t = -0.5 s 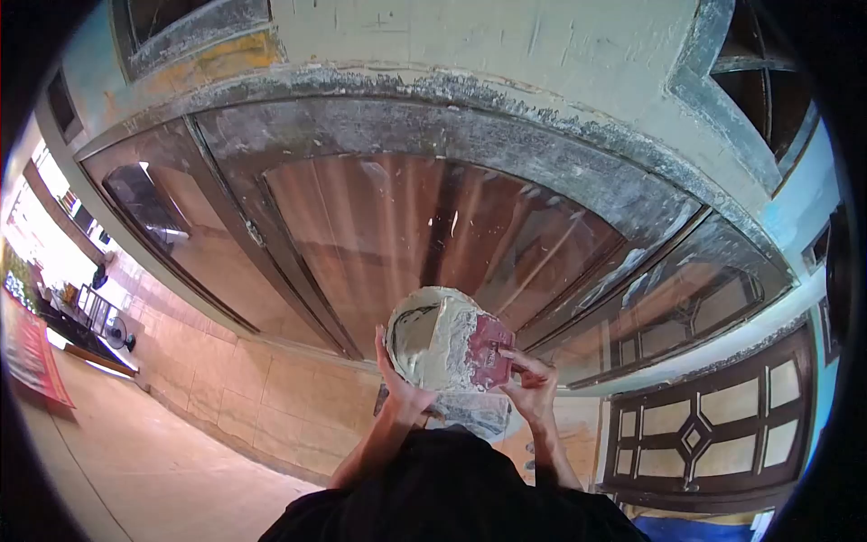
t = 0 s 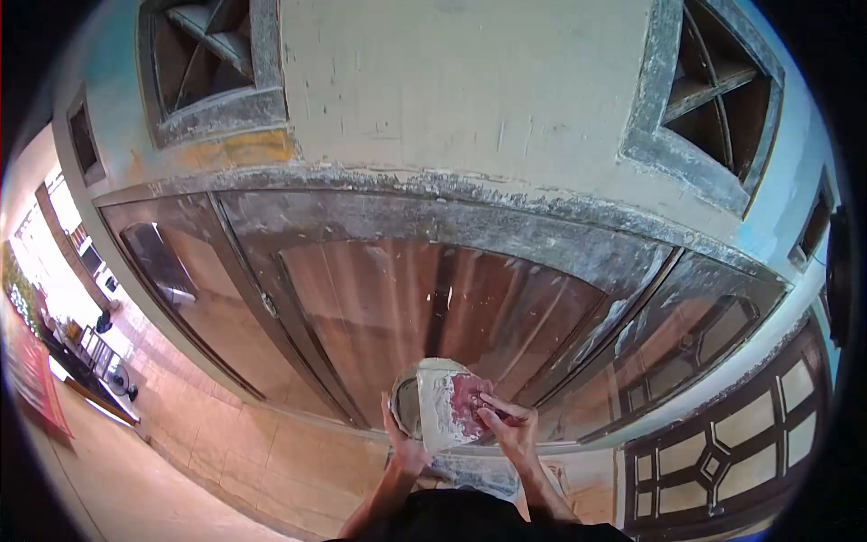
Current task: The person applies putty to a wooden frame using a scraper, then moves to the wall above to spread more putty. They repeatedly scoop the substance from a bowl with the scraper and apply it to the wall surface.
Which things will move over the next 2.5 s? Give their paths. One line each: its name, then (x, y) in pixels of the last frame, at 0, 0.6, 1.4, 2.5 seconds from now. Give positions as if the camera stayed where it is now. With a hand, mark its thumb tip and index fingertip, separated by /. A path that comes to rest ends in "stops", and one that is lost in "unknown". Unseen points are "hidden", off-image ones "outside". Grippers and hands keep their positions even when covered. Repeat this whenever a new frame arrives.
bowl of putty: (432, 400) (419, 401) (419, 391) (414, 389)
red putty scraper: (455, 408) (443, 389) (452, 374) (456, 377)
left hand: (384, 395)/(420, 377) (366, 397)/(408, 375) (354, 389)/(408, 361) (357, 388)/(403, 363)
right hand: (481, 411)/(481, 396) (470, 399)/(479, 390) (482, 393)/(492, 402) (482, 394)/(492, 403)

